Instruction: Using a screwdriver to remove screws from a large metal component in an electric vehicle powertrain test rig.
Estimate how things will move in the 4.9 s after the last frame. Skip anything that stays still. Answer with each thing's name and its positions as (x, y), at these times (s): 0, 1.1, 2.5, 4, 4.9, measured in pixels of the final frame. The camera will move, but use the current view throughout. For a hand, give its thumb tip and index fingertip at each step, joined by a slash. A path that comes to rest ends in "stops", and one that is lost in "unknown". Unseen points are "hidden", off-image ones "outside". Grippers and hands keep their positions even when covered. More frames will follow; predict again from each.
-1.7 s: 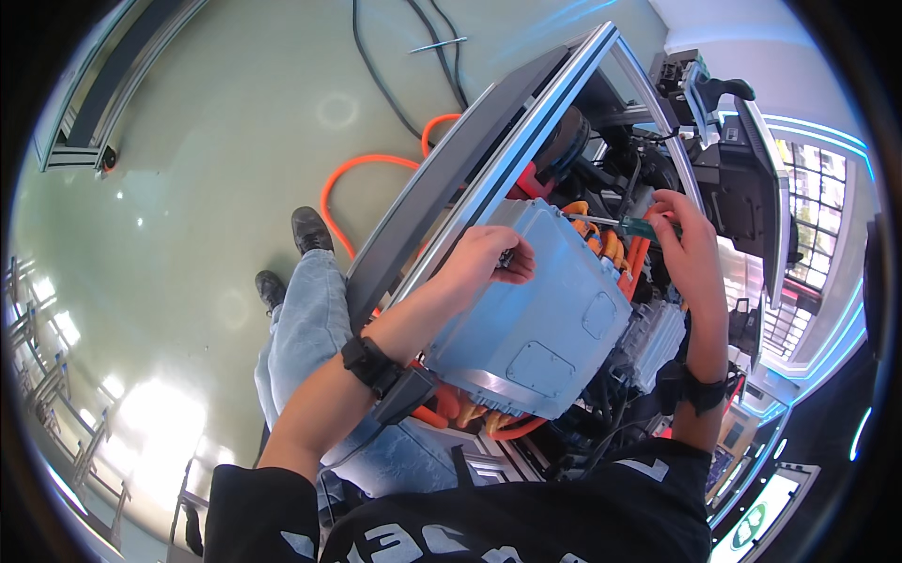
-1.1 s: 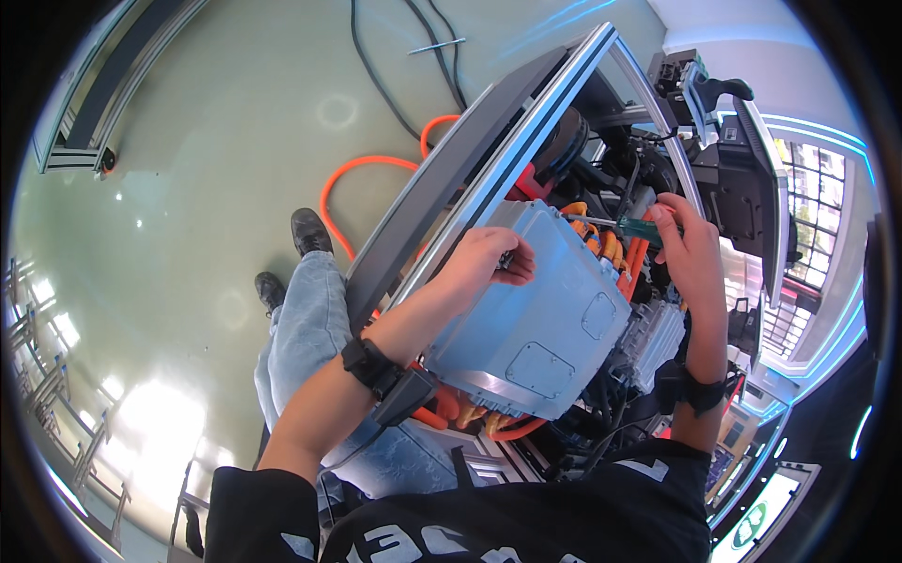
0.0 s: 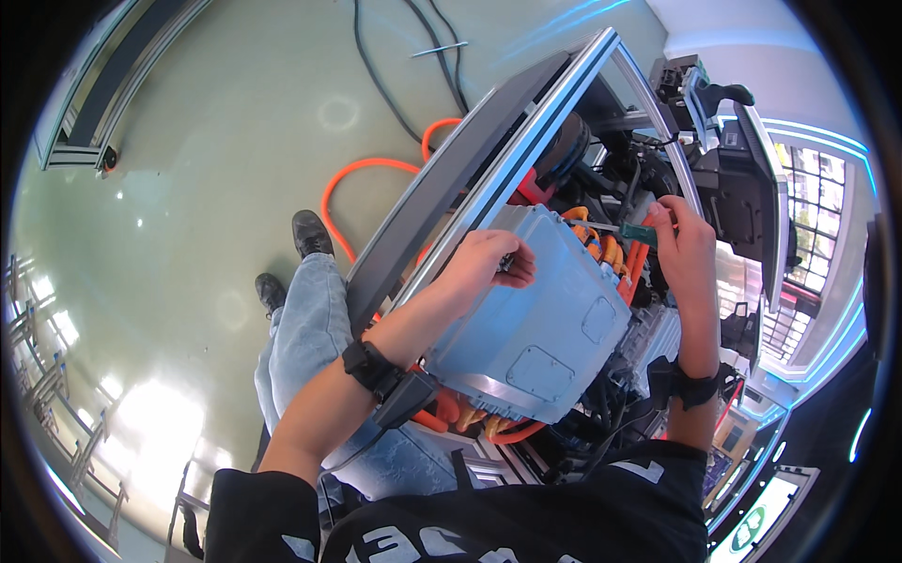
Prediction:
green-handled screwdriver: (630, 232) (631, 225) hidden (618, 241) (614, 300)
handful of small metal screws: (506, 263) (506, 261) (510, 260) (478, 260) (479, 264)
left hand: (514, 239)/(530, 256) (516, 238)/(531, 256) (516, 234)/(531, 253) (518, 235)/(529, 254) (487, 226)/(497, 244)
right hand: (652, 220)/(659, 200) (663, 233)/(665, 201) (606, 248)/(570, 212) (568, 236)/(568, 233) (513, 296)/(513, 288)

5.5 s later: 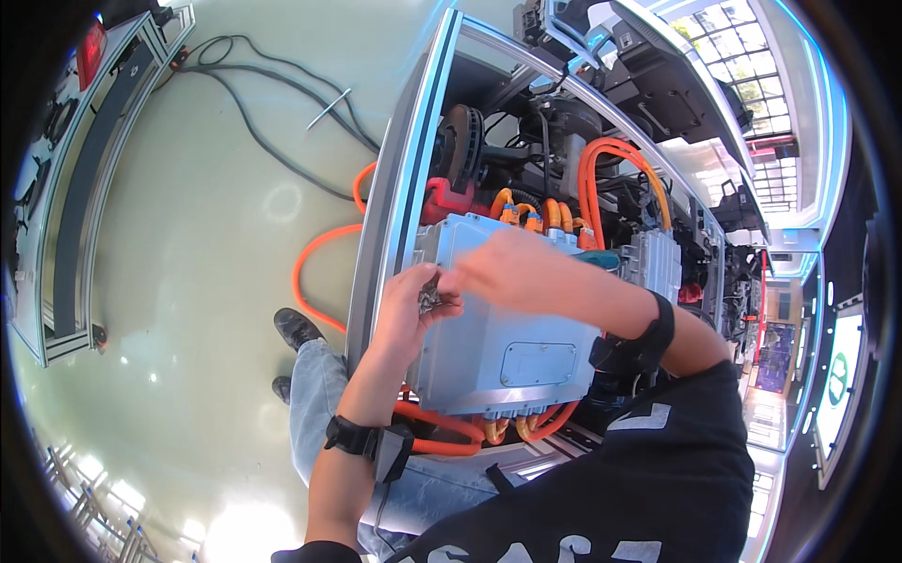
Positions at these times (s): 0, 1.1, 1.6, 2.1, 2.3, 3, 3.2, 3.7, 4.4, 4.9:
green-handled screwdriver: (592, 260) (539, 258) (571, 267) (574, 263) (579, 250) (579, 227) (577, 225) (576, 227) (572, 216) (565, 232)
handful of small metal screws: (428, 297) (427, 298) (424, 298) (425, 297) (426, 296) (415, 286) (408, 281) (422, 287) (425, 290) (431, 294)
left hand: (426, 265)/(445, 276) (427, 267)/(446, 279) (423, 267)/(442, 278) (427, 267)/(444, 277) (429, 268)/(446, 277) (411, 258)/(433, 265) (405, 251)/(427, 259) (421, 257)/(440, 267) (421, 259)/(442, 271) (430, 265)/(450, 275)
right hand: (459, 290)/(466, 285) (542, 235)/(543, 244) (579, 280)/(569, 254) (585, 278)/(570, 257) (592, 265)/(584, 248) (591, 225)/(596, 233) (587, 222)/(598, 234) (590, 231)/(605, 233) (592, 222)/(592, 205) (590, 243)/(585, 222)

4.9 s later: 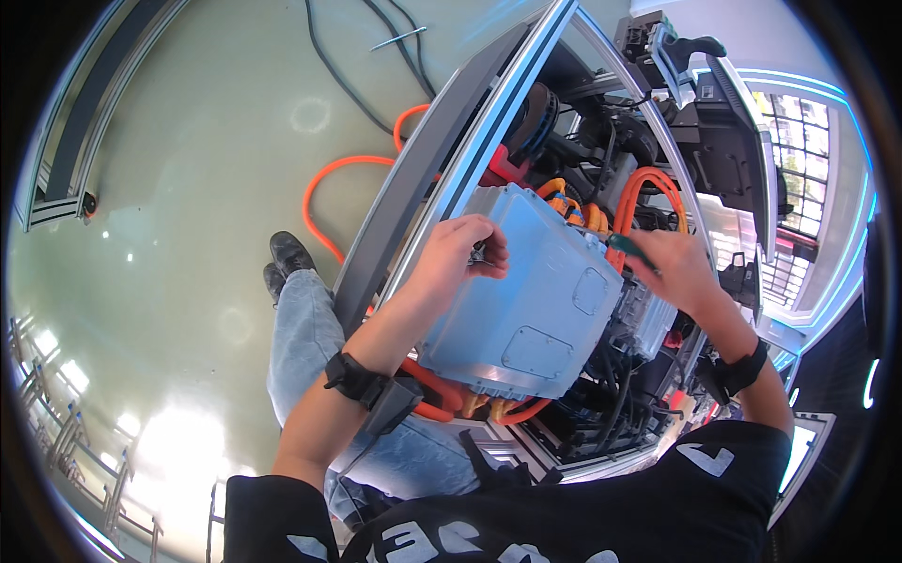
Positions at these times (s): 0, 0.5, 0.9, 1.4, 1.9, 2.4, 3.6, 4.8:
green-handled screwdriver: (617, 242) (624, 244) (625, 232) (626, 222) (629, 224) stops
right hand: (635, 261)/(639, 241) (639, 235)/(633, 257) (641, 231)/(643, 221) (651, 221)/(664, 212) (658, 225)/(659, 208) (654, 234)/(655, 207) (656, 231)/(662, 199) (658, 236)/(663, 211)

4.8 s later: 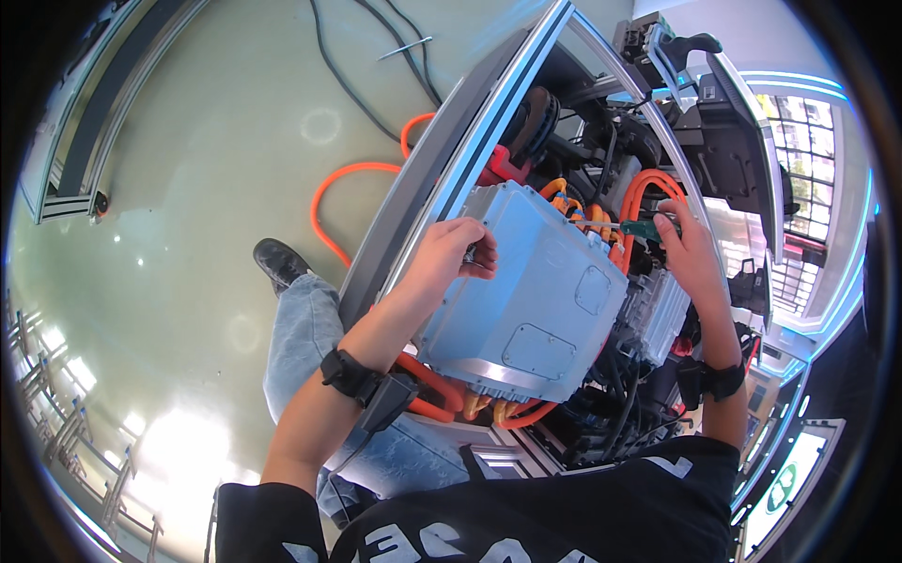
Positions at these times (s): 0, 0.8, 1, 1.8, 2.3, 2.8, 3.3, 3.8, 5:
green-handled screwdriver: (629, 227) (632, 222) (634, 225) (632, 219) (635, 225) (631, 237) (668, 231) (642, 209) (651, 264)
right hand: (659, 231)/(663, 207) (658, 223)/(661, 203) (661, 224)/(662, 200) (661, 222)/(666, 202) (663, 226)/(661, 201) (657, 241)/(661, 220) (603, 232)/(607, 224) (578, 222)/(580, 219) (578, 223)/(578, 214)

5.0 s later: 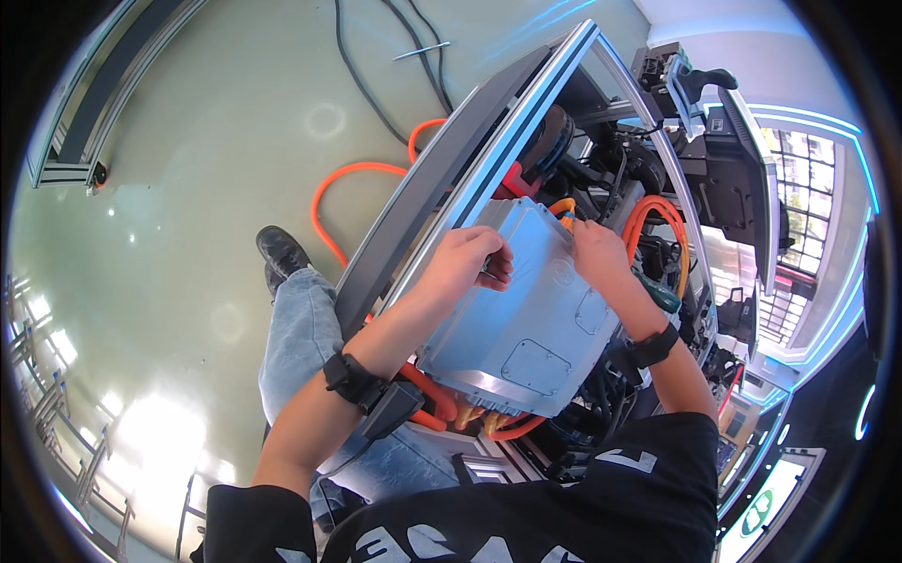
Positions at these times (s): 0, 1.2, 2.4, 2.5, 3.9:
green-handled screwdriver: (650, 289) (629, 310) (439, 479) (447, 479) (628, 305)
handful of small metal screws: (488, 263) (501, 279) (473, 264) stops
left hand: (499, 237)/(509, 257) (507, 246)/(522, 270) (482, 233)/(505, 244) (484, 234)/(509, 242) (486, 243)/(496, 253)
right hand: (582, 243)/(584, 234) (531, 290)/(534, 280) (428, 482)/(423, 479) (432, 475)/(424, 473) (634, 316)/(621, 300)

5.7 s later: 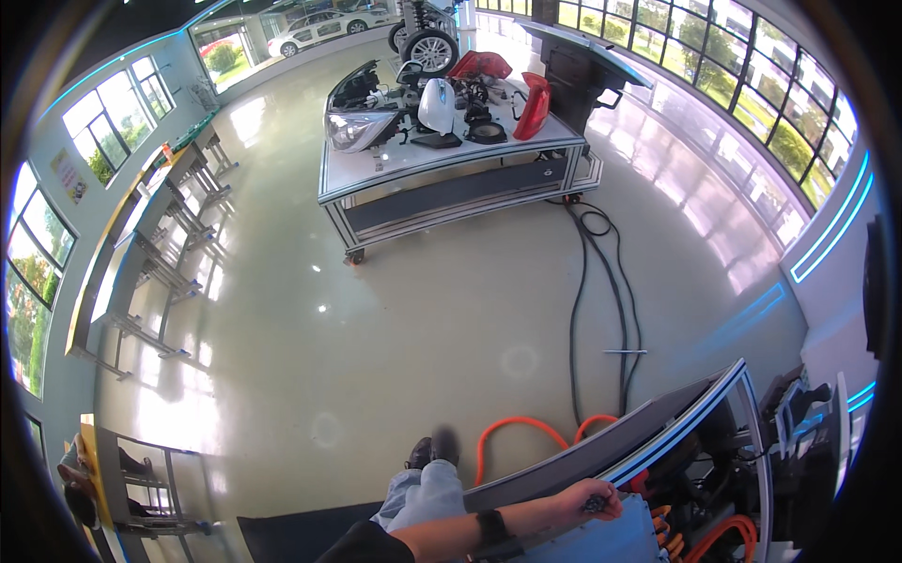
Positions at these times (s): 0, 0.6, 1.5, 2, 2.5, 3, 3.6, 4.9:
handful of small metal screws: (596, 502) (594, 481) (591, 509) (596, 504) (600, 499) (602, 504) (587, 498) (593, 508)
right hand: outside outside outside outside/(715, 559) (709, 561)/outside outside outside outside

